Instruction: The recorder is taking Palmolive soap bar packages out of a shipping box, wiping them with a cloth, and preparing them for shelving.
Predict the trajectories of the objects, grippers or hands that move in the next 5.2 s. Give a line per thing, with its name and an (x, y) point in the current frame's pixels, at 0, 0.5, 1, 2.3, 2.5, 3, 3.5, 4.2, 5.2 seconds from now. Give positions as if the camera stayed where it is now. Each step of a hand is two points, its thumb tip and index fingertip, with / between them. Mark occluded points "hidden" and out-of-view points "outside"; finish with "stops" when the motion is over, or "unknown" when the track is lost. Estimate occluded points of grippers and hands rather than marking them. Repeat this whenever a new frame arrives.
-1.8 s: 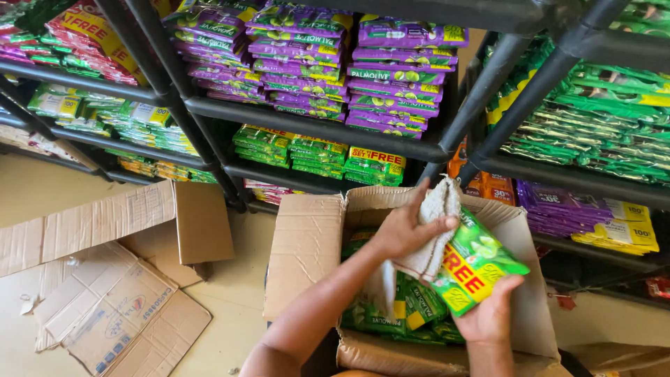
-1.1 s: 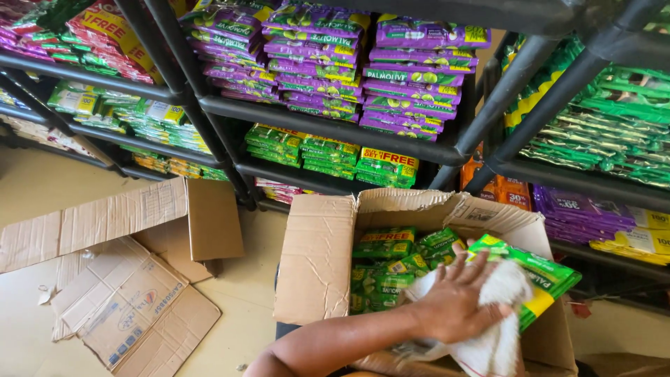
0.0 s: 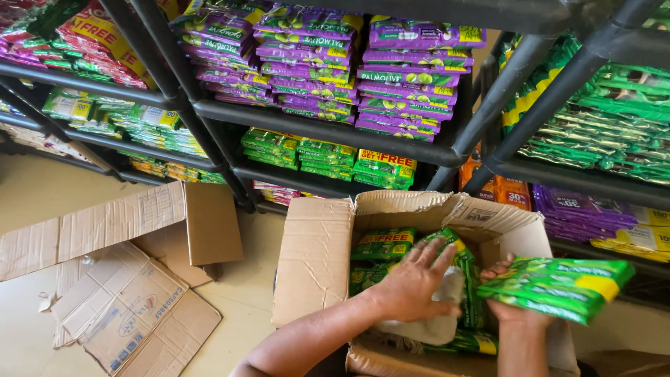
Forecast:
off-white wiping cloth: (431, 312) (396, 310) (402, 300) (418, 292) (449, 249) (412, 208) (407, 212) (435, 198) (433, 217)
green Palmolive promo pack: (555, 286) (333, 202) (264, 140) (270, 125) stops
green Palmolive promo pack: (384, 244) (384, 244) (384, 244) (384, 244) (384, 244) hidden hidden (475, 224) (466, 210)
left hand: (457, 314)/(455, 249) (308, 207)/(317, 201) (262, 134)/(264, 142) (288, 149)/(281, 153) (390, 222)/(384, 185) (411, 214)/(407, 187) (395, 191)/(401, 191) (437, 230)/(419, 203) (481, 277)/(473, 218)
right hand: (552, 264)/(514, 259) (396, 303)/(404, 256) (401, 335)/(391, 283) (444, 280)/(447, 248) (456, 234)/(478, 217) (432, 226)/(428, 219) (420, 231)/(426, 220) (498, 234)/(486, 214) (501, 243)/(479, 216)

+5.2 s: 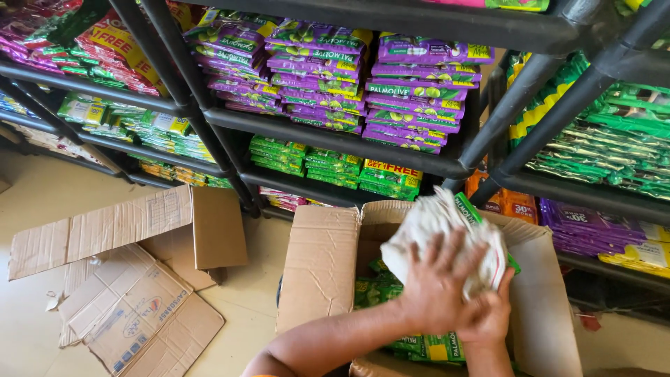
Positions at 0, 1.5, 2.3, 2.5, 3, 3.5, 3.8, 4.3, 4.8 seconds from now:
off-white wiping cloth: (442, 239) (442, 219) (466, 238) (459, 250) (465, 248) (476, 258) (475, 248) (449, 235) (431, 224)
green Palmolive promo pack: (476, 232) (474, 262) (477, 311) (502, 298) (502, 298) (511, 305) (507, 259) (494, 268) (475, 276)
left hand: (492, 303)/(483, 241) (451, 250)/(445, 209) (502, 270)/(499, 225) (490, 289)/(482, 253) (489, 277)/(488, 254) (512, 327)/(501, 254) (480, 286)/(470, 247) (483, 280)/(454, 223) (455, 224)/(436, 214)
right hand: (513, 268)/(488, 237) (537, 270)/(498, 248) (539, 290)/(496, 242) (552, 288)/(511, 241) (549, 281)/(506, 239) (511, 265)/(483, 242) (532, 266)/(504, 242) (537, 277)/(513, 242) (539, 287)/(504, 257)

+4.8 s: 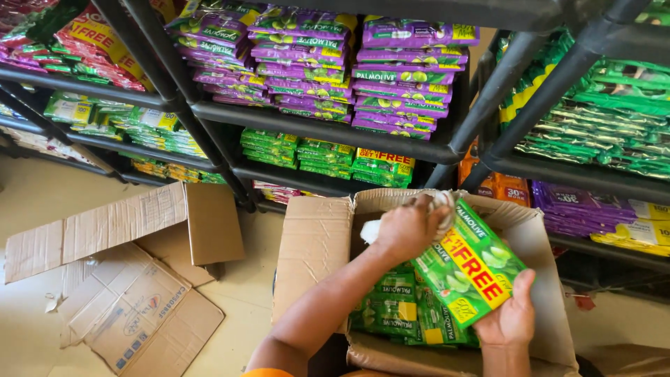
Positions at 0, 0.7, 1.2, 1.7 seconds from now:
off-white wiping cloth: (424, 213) (391, 297) stops
green Palmolive promo pack: (468, 262) (470, 247) (343, 164) (327, 154)
left hand: (446, 211)/(427, 202) (423, 232)/(425, 227) (311, 158)/(315, 164) (303, 144)/(306, 147)
right hand: (531, 270)/(496, 242) (535, 249)/(490, 232) (505, 249)/(485, 238) (505, 258)/(487, 250)

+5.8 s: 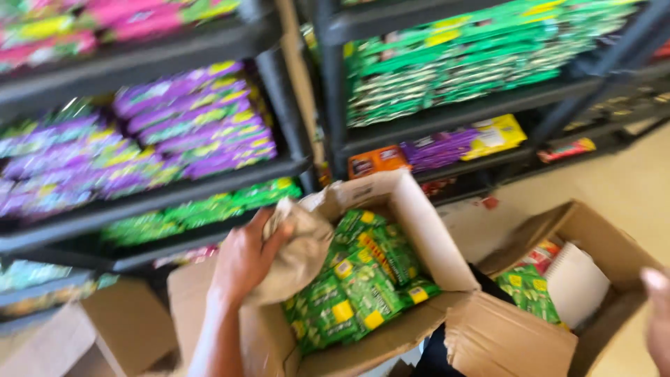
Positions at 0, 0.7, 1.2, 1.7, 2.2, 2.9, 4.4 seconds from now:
off-white wiping cloth: (293, 251) (313, 249) (378, 246) (365, 256) (369, 259) (360, 255) (307, 246)
green Palmolive promo pack: (368, 293) (374, 288) (325, 241) (358, 209) (340, 237) (330, 242) (354, 253)
left hand: (289, 229)/(276, 215) (309, 227)/(295, 209) (402, 275)/(379, 211) (382, 250)/(336, 215) (370, 248)/(355, 219) (374, 270)/(350, 222) (336, 226)/(317, 208)
right hand: (647, 282)/(638, 282) (358, 277)/(362, 260) (386, 221)/(356, 207) (400, 209)/(371, 198) (396, 216)/(362, 219) (411, 216)/(359, 214) (387, 223)/(352, 224)

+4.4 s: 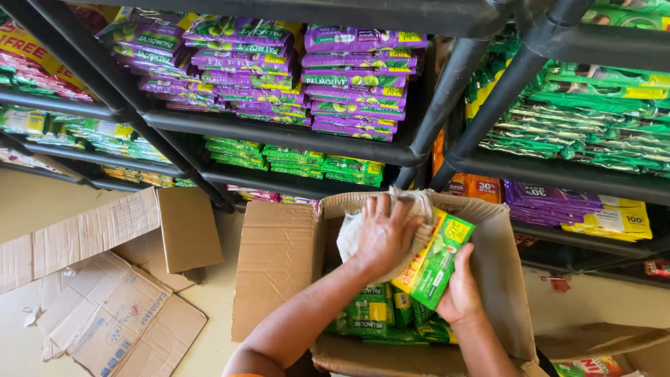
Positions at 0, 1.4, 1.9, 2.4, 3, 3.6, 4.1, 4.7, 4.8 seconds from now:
off-white wiping cloth: (382, 230) (392, 215) (399, 219) (379, 216) (348, 255) (348, 255) (348, 255) (372, 252) (358, 253)
green Palmolive promo pack: (431, 257) (424, 256) (439, 257) (428, 245) (456, 231) (455, 234) (451, 229) (445, 228) (442, 231)
left hand: (423, 224)/(411, 201) (421, 223)/(406, 193) (426, 226)/(414, 189) (391, 185)/(378, 175) (299, 158)/(298, 153) (295, 152)/(295, 148) (382, 221)/(377, 225) (367, 255)/(379, 241) (384, 235)/(367, 238)
right hand: (468, 246)/(428, 231) (437, 261)/(431, 242) (426, 272)/(432, 241) (441, 267)/(439, 236) (481, 242)/(473, 221) (477, 246)/(471, 225) (495, 234)/(468, 214) (458, 237)/(458, 221) (453, 240)/(456, 226)

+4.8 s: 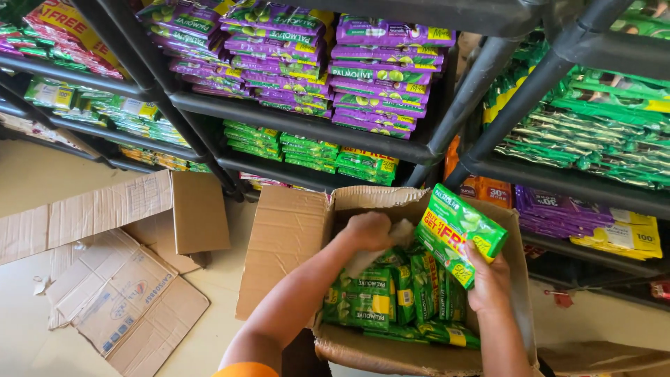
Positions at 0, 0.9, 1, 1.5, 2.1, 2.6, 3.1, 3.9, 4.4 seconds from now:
off-white wiping cloth: (379, 246) (400, 215) (391, 206) (445, 260) (433, 242) (440, 242) (445, 256) (426, 232) (394, 234)
green Palmolive promo pack: (460, 235) (446, 250) (444, 246) (474, 266) (465, 268) (469, 268) (464, 235) (479, 233) (490, 232)
left hand: (399, 235)/(381, 236) (405, 192)/(410, 180) (408, 195)/(411, 181) (466, 273)/(459, 224) (444, 238)/(434, 212) (454, 240)/(445, 210) (462, 269)/(445, 213) (469, 263)/(474, 221) (413, 202)/(402, 197)
right hand: (470, 244)/(473, 231) (462, 262)/(457, 243) (472, 258)/(464, 238) (469, 247)/(442, 226) (509, 265)/(453, 228) (509, 261)/(452, 225) (480, 250)/(480, 239) (472, 249)/(453, 228) (542, 239)/(502, 218)

